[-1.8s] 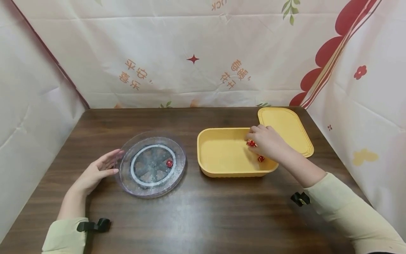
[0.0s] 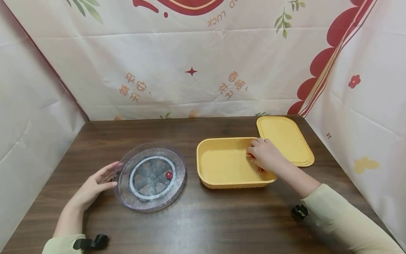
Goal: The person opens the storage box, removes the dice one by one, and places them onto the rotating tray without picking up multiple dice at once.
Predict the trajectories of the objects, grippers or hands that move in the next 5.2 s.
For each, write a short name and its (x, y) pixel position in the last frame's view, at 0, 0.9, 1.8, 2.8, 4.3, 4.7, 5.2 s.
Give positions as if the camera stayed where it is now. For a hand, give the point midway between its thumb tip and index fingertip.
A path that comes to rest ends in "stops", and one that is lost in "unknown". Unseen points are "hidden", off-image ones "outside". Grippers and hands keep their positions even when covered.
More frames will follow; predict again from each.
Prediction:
red die with white pips: (252, 157) (251, 157) (250, 156) (250, 155) (242, 149) (238, 149) (230, 149)
right hand: (256, 158) (257, 156) (258, 156) (256, 155) (248, 152) (243, 151) (235, 151)

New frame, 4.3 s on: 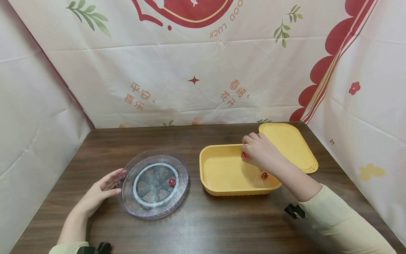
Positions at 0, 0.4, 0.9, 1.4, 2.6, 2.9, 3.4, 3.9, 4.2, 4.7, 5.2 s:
red die with white pips: (244, 155) (240, 154) (232, 154) (220, 153) (194, 163) (189, 166) (183, 172) (177, 180) (176, 185) (176, 189) (176, 193)
right hand: (250, 157) (245, 157) (237, 157) (225, 156) (199, 164) (195, 168) (188, 174) (182, 183) (179, 186) (180, 190) (182, 184)

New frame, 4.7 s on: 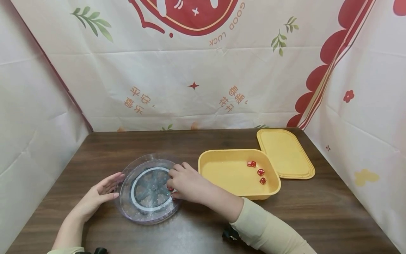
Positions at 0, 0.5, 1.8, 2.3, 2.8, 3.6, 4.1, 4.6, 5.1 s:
right hand: (179, 193) (180, 188) (212, 172) (226, 170) (235, 167) (248, 166) (256, 167) (261, 169) (264, 171)

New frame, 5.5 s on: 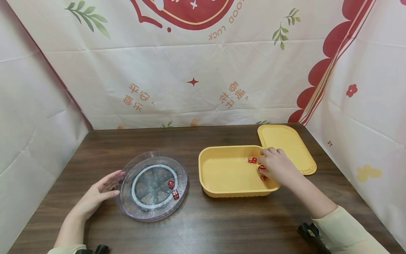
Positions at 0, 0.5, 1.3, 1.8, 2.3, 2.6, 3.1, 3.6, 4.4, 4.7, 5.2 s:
red die with white pips: (262, 167) (262, 167) (260, 169) (260, 169) (259, 166) (259, 164) (257, 161) (255, 159) (246, 158) (242, 157) (236, 157)
right hand: (265, 168) (265, 171) (268, 169) (268, 166) (266, 164) (266, 162) (264, 161) (261, 160) (252, 159) (248, 158) (243, 158)

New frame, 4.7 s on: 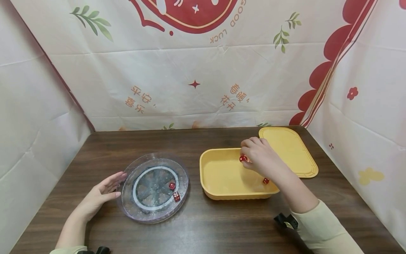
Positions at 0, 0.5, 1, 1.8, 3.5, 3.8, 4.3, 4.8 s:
red die with white pips: (243, 159) (237, 159) (231, 158) (218, 160) (183, 176) (181, 176) (181, 181) (181, 183)
right hand: (249, 160) (244, 160) (238, 159) (227, 161) (189, 176) (186, 177) stops

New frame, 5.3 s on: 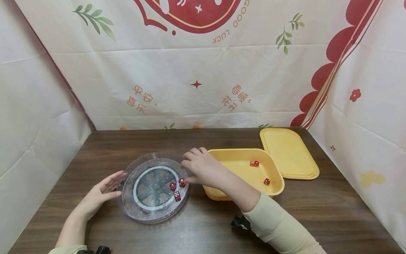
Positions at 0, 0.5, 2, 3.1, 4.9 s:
right hand: (190, 175) (197, 173) (232, 171) (253, 167) (261, 165)

